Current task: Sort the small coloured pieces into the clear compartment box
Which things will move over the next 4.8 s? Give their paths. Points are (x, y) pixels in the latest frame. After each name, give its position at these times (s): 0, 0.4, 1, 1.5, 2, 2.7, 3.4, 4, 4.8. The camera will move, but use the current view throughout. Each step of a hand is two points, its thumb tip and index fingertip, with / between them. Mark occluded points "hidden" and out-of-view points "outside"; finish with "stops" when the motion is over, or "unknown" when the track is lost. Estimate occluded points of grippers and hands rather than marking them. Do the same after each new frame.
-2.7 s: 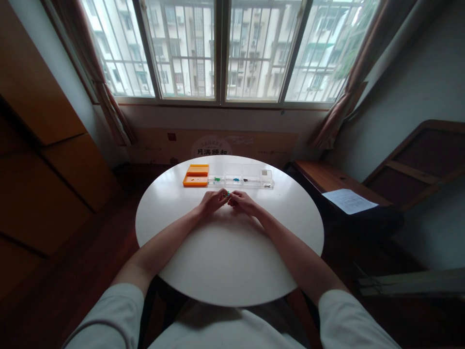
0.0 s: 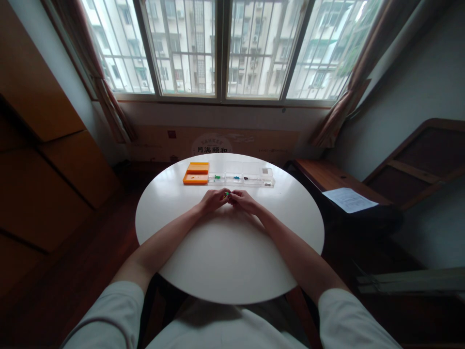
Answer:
left hand: (228, 198)/(230, 194) (228, 197)/(230, 193) (229, 196)/(229, 192) (220, 188)/(220, 187) (214, 184)/(214, 184) (210, 188)/(212, 187) (215, 201)/(213, 198) (217, 200)/(216, 199) (221, 195)/(224, 191)
right hand: (229, 194)/(229, 199) (229, 194)/(229, 199) (229, 195)/(229, 198) (228, 195)/(228, 198) (228, 196)/(228, 197) (228, 196)/(227, 197) (243, 185)/(240, 185) stops

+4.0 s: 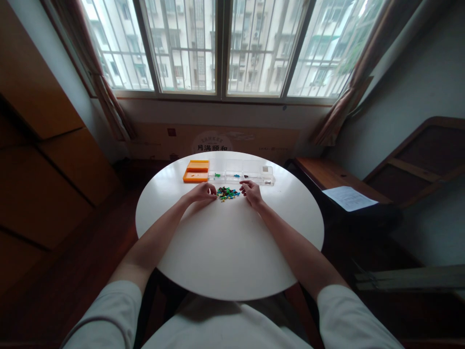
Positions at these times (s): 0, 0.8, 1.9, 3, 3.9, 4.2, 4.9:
small dark red piece: hidden hidden hidden (231, 193) (246, 181) (254, 176) (251, 175)
left hand: (217, 198)/(216, 197) (221, 193)/(224, 189) (222, 189)/(223, 187) (231, 194)/(231, 190) (222, 183)/(222, 183) (217, 183)/(217, 184) (219, 186)/(219, 187)
right hand: (243, 185)/(240, 183) (243, 186)/(240, 184) (242, 186)/(239, 185) (231, 190)/(230, 193) (247, 178)/(248, 179) (255, 169)/(258, 171) (240, 190)/(239, 190)

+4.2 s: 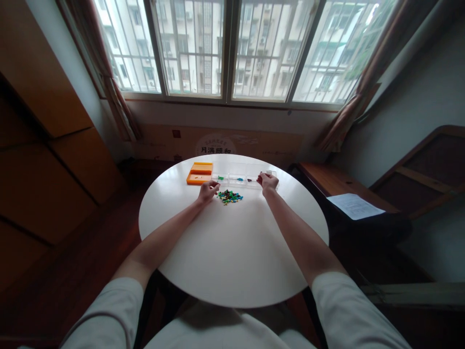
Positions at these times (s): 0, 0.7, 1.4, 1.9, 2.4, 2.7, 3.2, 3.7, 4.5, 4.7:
left hand: (220, 186)/(220, 186) (222, 189)/(222, 190) (222, 189)/(222, 190) (221, 190)/(222, 190) (230, 197)/(232, 194) (222, 190)/(224, 188) (231, 199)/(232, 195) stops
right hand: (259, 173)/(261, 174) (243, 193)/(242, 193) (241, 199)/(241, 198) (241, 190)/(241, 191) (238, 190)/(238, 191) (236, 192)/(236, 193) (236, 194)/(235, 195) (235, 195)/(233, 197) stops

